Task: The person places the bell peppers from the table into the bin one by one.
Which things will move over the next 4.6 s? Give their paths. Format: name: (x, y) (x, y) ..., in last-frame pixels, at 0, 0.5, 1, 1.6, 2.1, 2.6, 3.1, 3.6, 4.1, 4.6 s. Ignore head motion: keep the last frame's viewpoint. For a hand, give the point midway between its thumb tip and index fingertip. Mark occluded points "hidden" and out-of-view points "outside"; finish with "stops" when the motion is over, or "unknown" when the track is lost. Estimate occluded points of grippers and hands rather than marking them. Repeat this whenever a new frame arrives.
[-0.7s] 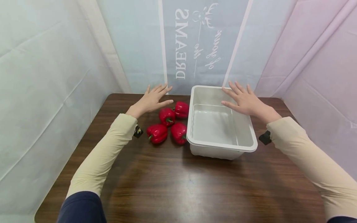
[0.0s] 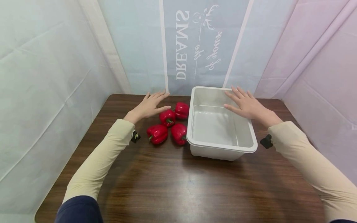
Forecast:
left hand: (171, 100) (170, 104) (169, 108) (169, 110) (170, 112) unknown

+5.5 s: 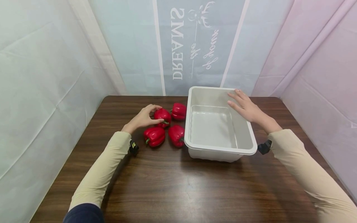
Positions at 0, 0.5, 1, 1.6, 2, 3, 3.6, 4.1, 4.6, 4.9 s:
red bell pepper: (163, 118) (162, 116) (161, 115) (162, 113) (162, 113) (165, 112) (166, 112) (166, 111) stops
left hand: (164, 114) (163, 112) (162, 112) (163, 111) (163, 110) (166, 110) (168, 109) stops

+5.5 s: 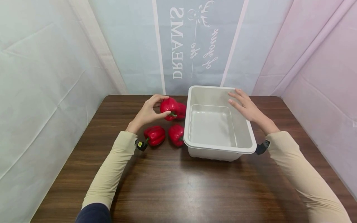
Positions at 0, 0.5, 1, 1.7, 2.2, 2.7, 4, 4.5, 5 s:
red bell pepper: (170, 109) (171, 108) (172, 108) (172, 107) (173, 106) (174, 104) (177, 103) stops
left hand: (171, 106) (172, 105) (173, 104) (173, 103) (173, 102) (174, 101) (177, 99) stops

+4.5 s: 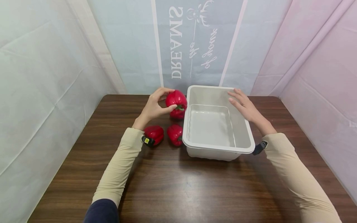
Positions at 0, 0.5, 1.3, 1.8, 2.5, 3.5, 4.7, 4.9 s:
red bell pepper: (177, 102) (177, 101) (180, 102) (183, 100) (188, 97) (188, 103) (190, 100) (191, 100)
left hand: (176, 99) (176, 97) (180, 98) (183, 96) (188, 94) (188, 99) (191, 96) (192, 96)

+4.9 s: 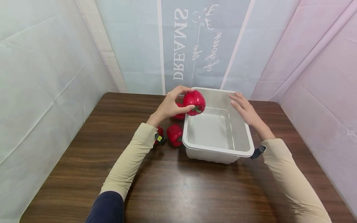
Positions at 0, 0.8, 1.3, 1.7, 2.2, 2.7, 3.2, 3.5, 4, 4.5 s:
red bell pepper: (194, 103) (196, 106) (197, 108) (198, 109) (199, 109) (199, 110) (199, 112) (200, 113) (200, 112) (214, 139)
left hand: (195, 99) (198, 102) (199, 103) (200, 104) (201, 104) (201, 106) (202, 107) (202, 107) (203, 107) (199, 103)

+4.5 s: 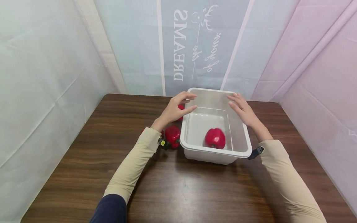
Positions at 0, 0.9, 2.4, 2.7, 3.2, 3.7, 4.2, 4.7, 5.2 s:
left hand: (198, 103) (189, 104) (180, 110) (178, 111) (177, 112) (176, 114) (174, 115) (172, 118) (171, 121)

